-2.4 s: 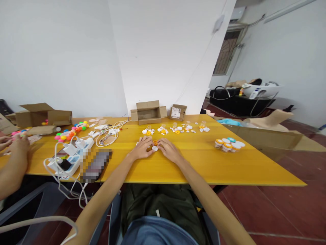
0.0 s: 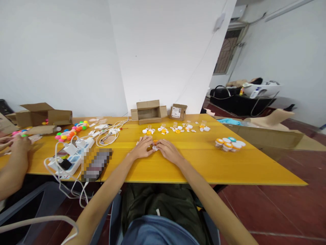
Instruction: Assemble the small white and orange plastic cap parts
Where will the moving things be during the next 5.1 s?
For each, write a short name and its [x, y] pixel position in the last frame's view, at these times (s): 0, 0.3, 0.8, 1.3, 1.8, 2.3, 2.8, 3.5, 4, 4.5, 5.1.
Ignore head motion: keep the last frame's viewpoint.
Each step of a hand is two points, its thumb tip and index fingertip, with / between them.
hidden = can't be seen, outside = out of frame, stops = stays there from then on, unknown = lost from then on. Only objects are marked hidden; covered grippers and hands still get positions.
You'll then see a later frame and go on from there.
left hand: [156, 151]/[155, 148] [156, 151]/[155, 149] [156, 151]/[155, 148] [156, 151]/[155, 148] [155, 151]/[155, 148] [150, 140]/[144, 126] [147, 137]/[139, 123] stops
right hand: [157, 147]/[153, 150] [157, 148]/[153, 149] [157, 147]/[153, 150] [158, 148]/[152, 150] [157, 147]/[152, 147] [161, 140]/[163, 127] [162, 139]/[168, 125] stops

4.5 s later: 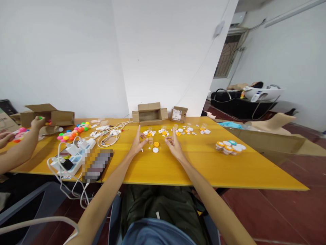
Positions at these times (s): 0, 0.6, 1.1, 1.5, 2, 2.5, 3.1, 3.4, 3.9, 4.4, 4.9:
left hand: [147, 139]/[141, 125] [147, 139]/[141, 125] [147, 139]/[141, 126] [143, 137]/[144, 137] [145, 142]/[146, 142] [150, 148]/[151, 149] [150, 148]/[151, 149] [150, 148]/[151, 149] [151, 148]/[151, 150] [149, 148]/[150, 149] [147, 147]/[150, 149]
right hand: [164, 139]/[169, 127] [164, 139]/[169, 127] [164, 139]/[171, 126] [164, 140]/[167, 129] [164, 142]/[164, 132] [162, 144]/[160, 144] [157, 147]/[156, 148] [154, 151]/[153, 148] stops

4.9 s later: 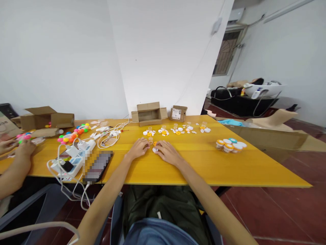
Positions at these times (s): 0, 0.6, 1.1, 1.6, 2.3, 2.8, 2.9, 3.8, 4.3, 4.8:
left hand: [147, 147]/[150, 149] [152, 147]/[153, 148] [153, 148]/[155, 148] stops

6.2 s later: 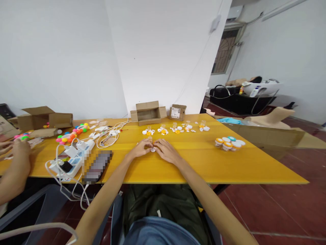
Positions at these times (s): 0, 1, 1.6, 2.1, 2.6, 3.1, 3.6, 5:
right hand: [154, 149]/[151, 148] [160, 146]/[155, 147] [156, 150]/[152, 151] [155, 149]/[153, 152] [155, 149]/[154, 152] [155, 149]/[154, 152] [154, 149]/[154, 151] [161, 143]/[159, 146]

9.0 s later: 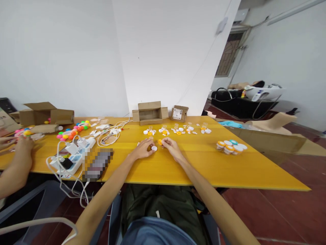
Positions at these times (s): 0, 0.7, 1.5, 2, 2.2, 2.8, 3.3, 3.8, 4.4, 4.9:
right hand: [160, 141]/[161, 144] [159, 142]/[161, 144] [165, 138]/[162, 135] [165, 137]/[162, 136] [165, 137]/[161, 137] [164, 144]/[160, 142] [162, 147]/[160, 148] [163, 147]/[160, 151] [162, 148]/[160, 151] [161, 148]/[158, 150]

